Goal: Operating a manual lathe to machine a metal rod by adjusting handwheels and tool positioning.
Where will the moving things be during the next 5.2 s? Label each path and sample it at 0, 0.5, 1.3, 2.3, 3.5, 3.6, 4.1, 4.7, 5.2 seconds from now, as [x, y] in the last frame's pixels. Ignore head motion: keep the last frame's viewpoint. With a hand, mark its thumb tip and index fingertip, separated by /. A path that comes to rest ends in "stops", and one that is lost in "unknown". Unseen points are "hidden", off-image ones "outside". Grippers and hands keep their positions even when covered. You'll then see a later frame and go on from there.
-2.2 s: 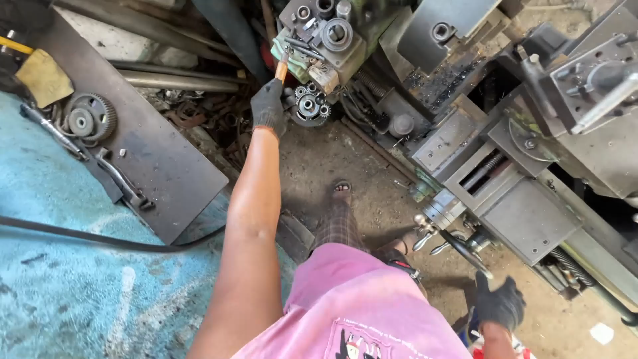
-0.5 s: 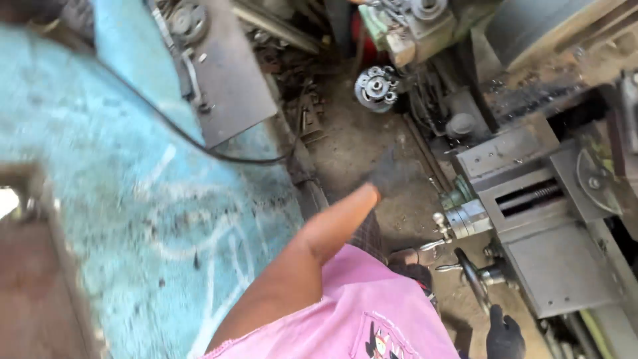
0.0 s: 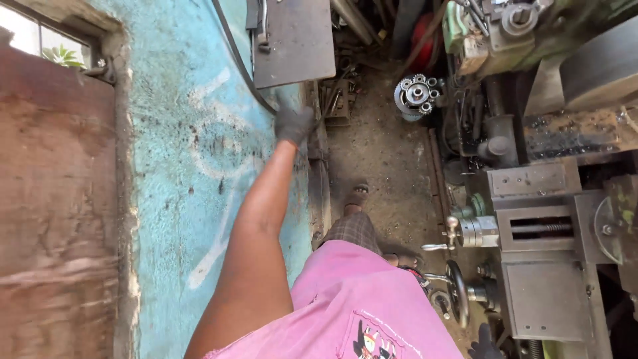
silver ball crank handle: [452, 233] [452, 233] [439, 229] [436, 225] [431, 225] [432, 224] [433, 223] [428, 225] [455, 224]
black spoked handwheel: [457, 294] [457, 284] [452, 279] stops
left hand: [312, 110]/[278, 92] [416, 203]/[415, 228] [439, 219]/[427, 221] [442, 230]/[441, 231] [428, 214]/[435, 233] [436, 237]/[429, 236] [431, 220]/[432, 224] [426, 223]/[430, 231] [461, 247]/[455, 203]
right hand: [486, 314]/[475, 338] [470, 287]/[469, 289] [455, 273]/[461, 295] [449, 290]/[454, 292] [458, 284]/[461, 287] [456, 284]/[460, 286] [455, 283]/[459, 289] stops

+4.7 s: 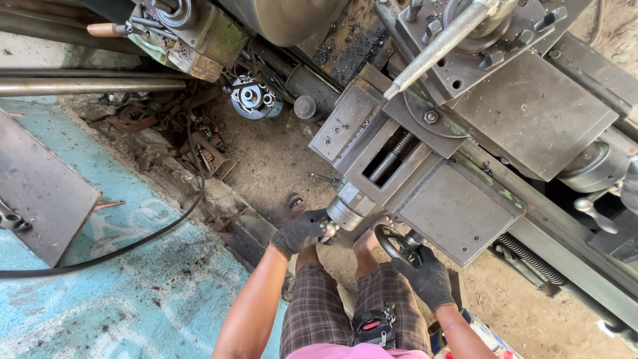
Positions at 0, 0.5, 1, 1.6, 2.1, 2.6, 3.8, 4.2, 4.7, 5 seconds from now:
black spoked handwheel: [399, 246] [399, 246] [401, 251] [400, 247] [402, 250] [403, 252] [408, 254] [409, 256] [415, 268] [409, 261]
left hand: [329, 227]/[337, 231] [353, 245]/[323, 199] [368, 238]/[322, 206] [340, 244]/[330, 208] [316, 221]/[321, 219] [337, 248]/[321, 231] [352, 246]/[335, 245] [342, 235]/[330, 237] [346, 234]/[335, 236] [341, 235]/[333, 232]
right hand: [395, 259]/[411, 256] [395, 260]/[411, 258] [399, 267]/[409, 255] [392, 258]/[413, 258] [395, 260]/[412, 258] [396, 263]/[412, 259] [392, 264]/[417, 258] [391, 267]/[417, 261] [387, 275]/[416, 266] [391, 270]/[416, 264]

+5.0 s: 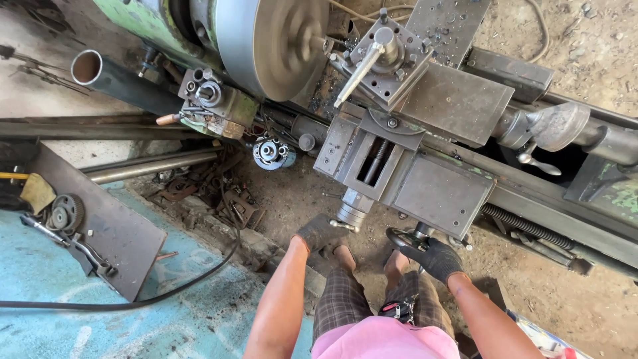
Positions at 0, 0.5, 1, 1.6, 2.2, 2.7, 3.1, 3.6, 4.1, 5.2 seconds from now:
left hand: [349, 230]/[344, 232] [344, 228]/[342, 227] [354, 224]/[331, 205] [372, 235]/[330, 205] [370, 240]/[338, 211] [364, 238]/[353, 221] [358, 232]/[352, 217] [356, 225]/[345, 213] [357, 229]/[352, 214] [363, 248]/[336, 209]

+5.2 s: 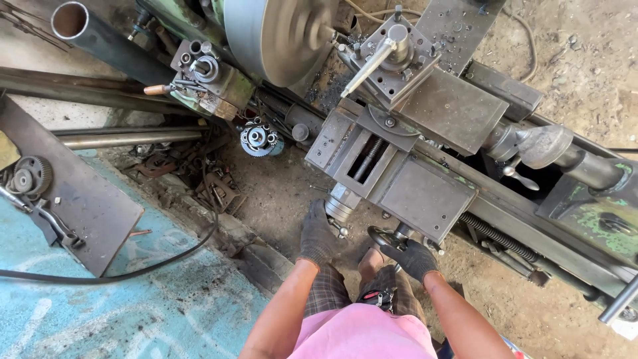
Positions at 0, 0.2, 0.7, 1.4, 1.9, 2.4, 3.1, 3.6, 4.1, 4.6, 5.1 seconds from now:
left hand: [345, 242]/[322, 201] [342, 244]/[328, 204] [335, 240]/[337, 207] [339, 221]/[328, 213] [342, 226]/[337, 211] [345, 228]/[322, 206] [354, 239]/[322, 201] [345, 236]/[340, 212] [338, 224]/[321, 209] [338, 223]/[333, 213] [342, 229]/[325, 203]

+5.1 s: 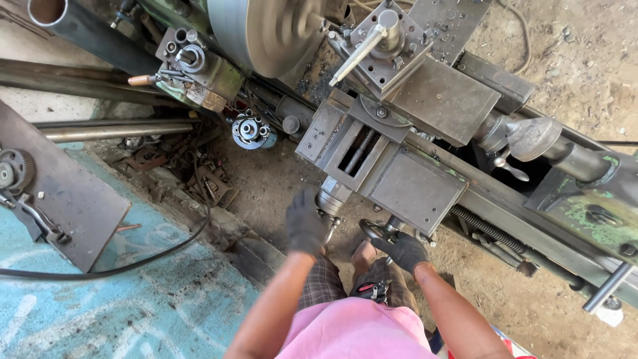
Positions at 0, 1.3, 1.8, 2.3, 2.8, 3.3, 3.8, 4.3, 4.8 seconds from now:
left hand: [334, 221]/[317, 195] [331, 224]/[307, 197] [328, 212]/[317, 197] [326, 208]/[317, 196] [336, 219]/[323, 213] [339, 223]/[319, 203] [337, 212]/[326, 219] [336, 214]/[326, 221] [329, 213]/[323, 214]
right hand: [362, 240]/[390, 241] [367, 238]/[392, 241] [370, 236]/[393, 241] [370, 244]/[392, 239] [376, 251]/[391, 237] [382, 246]/[395, 231] [379, 246]/[392, 233] stops

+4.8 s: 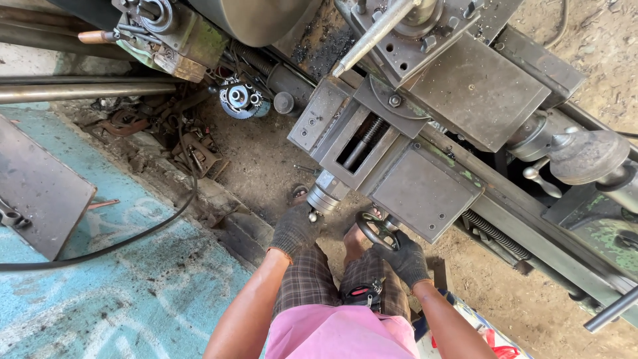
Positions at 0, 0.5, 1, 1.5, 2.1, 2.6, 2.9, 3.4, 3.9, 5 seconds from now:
left hand: [321, 214]/[315, 212] [319, 213]/[312, 217] [299, 200]/[290, 181] [345, 221]/[315, 212] [345, 225]/[306, 214] [346, 225]/[307, 212] [346, 225]/[304, 211] [346, 223]/[311, 215] [340, 217]/[311, 213] [327, 214]/[321, 216]
right hand: [371, 245]/[391, 232] [395, 250]/[405, 233] [387, 253]/[397, 233] [371, 240]/[388, 235] [373, 252]/[395, 243] [375, 245]/[389, 230] stops

